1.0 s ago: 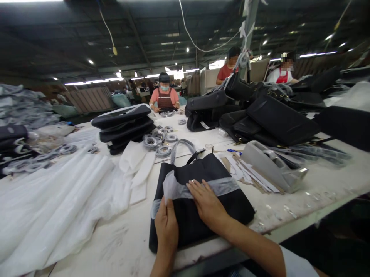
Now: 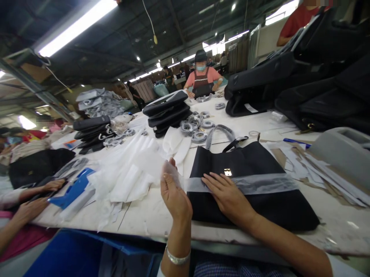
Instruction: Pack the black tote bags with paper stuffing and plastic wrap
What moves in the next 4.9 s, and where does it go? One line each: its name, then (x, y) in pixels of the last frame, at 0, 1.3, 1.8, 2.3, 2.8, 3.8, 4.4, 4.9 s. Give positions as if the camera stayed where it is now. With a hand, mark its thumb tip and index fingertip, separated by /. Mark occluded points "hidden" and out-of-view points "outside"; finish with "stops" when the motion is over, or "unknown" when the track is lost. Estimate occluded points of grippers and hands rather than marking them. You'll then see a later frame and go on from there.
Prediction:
black tote bag with gold clasp: (246, 187) (243, 185) (243, 185) (233, 185) (236, 185) (228, 186) stops
long translucent plastic wrap strip: (234, 185) (233, 184) (238, 186) (231, 186) (232, 185) (225, 185) stops
right hand: (213, 191)/(201, 180) (221, 216)/(215, 190) (227, 218)/(216, 212) (258, 190)/(242, 184) (272, 194)/(257, 190) outside outside outside

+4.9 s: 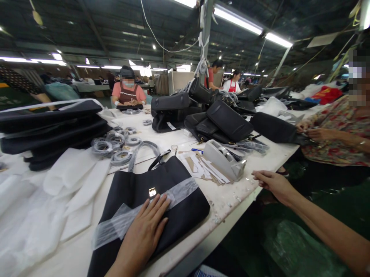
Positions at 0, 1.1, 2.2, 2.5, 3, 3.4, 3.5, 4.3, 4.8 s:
black tote bag with gold clasp: (151, 208) (155, 206) (154, 201) (160, 205) (156, 206) (156, 198) (157, 198) (166, 201) (165, 203)
long translucent plastic wrap strip: (148, 210) (156, 206) (161, 204) (160, 203) (157, 207) (155, 202) (155, 202) (167, 209) (167, 209)
left hand: (166, 220)/(171, 200) (164, 219)/(170, 204) (167, 224)/(171, 204) (165, 220)/(171, 203) (145, 229)/(146, 205) (128, 197)/(133, 187) (133, 188)/(138, 181) (152, 159)/(151, 158) (148, 161)/(146, 161)
right hand: (253, 171)/(252, 175) (162, 199)/(169, 201) unknown

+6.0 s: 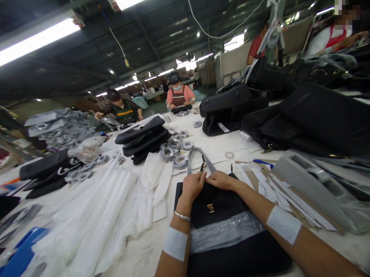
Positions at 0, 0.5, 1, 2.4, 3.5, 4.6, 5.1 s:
black tote bag with gold clasp: (223, 225) (221, 224) (222, 223) (218, 214) (221, 214) (216, 221) (208, 196)
small white protective sleeve: hidden hidden hidden hidden hidden (194, 169) (202, 181)
left hand: (206, 174)/(204, 178) (207, 180)/(205, 175) (206, 182)/(208, 183) (194, 166)/(194, 164) (194, 164)/(192, 162) (192, 164)/(195, 164) (203, 171)/(205, 173)
right hand: (205, 179)/(215, 187) (208, 176)/(204, 176) unknown

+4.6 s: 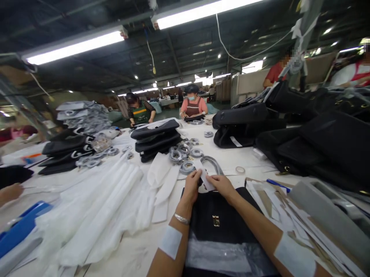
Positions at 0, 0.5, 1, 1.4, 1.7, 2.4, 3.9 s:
black tote bag with gold clasp: (223, 237) (216, 208) (217, 211) (226, 239) (222, 226) (224, 231) (227, 240)
small white protective sleeve: (204, 176) (211, 190) (205, 186) (197, 199) (193, 199) (198, 204) (197, 199)
left hand: (204, 170)/(206, 172) (215, 180)/(215, 183) (211, 177)/(208, 186) (201, 190)/(200, 191) (197, 189)/(197, 190) (200, 192)/(196, 192) (207, 185)/(204, 186)
right hand: (206, 178)/(208, 185) (212, 173)/(208, 179) (209, 181)/(209, 181) (209, 181)/(210, 180) (207, 183)/(211, 185) (213, 176)/(215, 177) (210, 178)/(206, 184)

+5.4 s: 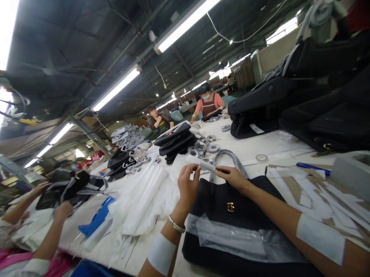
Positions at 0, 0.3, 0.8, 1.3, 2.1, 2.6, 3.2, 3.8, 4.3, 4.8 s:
left hand: (200, 168)/(200, 163) (213, 166)/(213, 168) (208, 164)/(209, 169) (211, 166)/(213, 170) (211, 168)/(212, 171) (213, 167)/(214, 170) (213, 166)/(212, 168) (215, 169)/(214, 169) (212, 168)/(209, 168) (215, 170)/(212, 169)

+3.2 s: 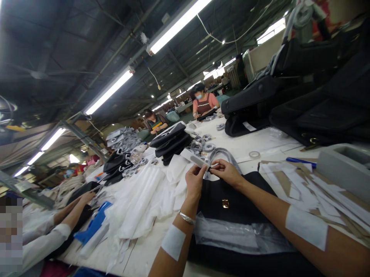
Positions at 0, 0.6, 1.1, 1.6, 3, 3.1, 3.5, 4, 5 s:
small white protective sleeve: (195, 158) (197, 160) (197, 166) (198, 164) (202, 165) (201, 165) (203, 170) (206, 168) (208, 168)
left hand: (207, 165)/(206, 167) (209, 168)/(208, 168) (206, 167)/(203, 168) (209, 169)/(207, 168) (211, 168)/(213, 171) (210, 167)/(210, 170) (216, 173)/(213, 172) (223, 186)/(217, 173) (194, 160)/(194, 155)
right hand: (210, 171)/(212, 165) (211, 168)/(211, 164) (210, 173)/(209, 171) (211, 172)/(211, 169) (216, 174)/(215, 171) (216, 173)/(215, 170) (216, 173)/(214, 170) (214, 170)/(214, 174) (222, 177)/(220, 179)

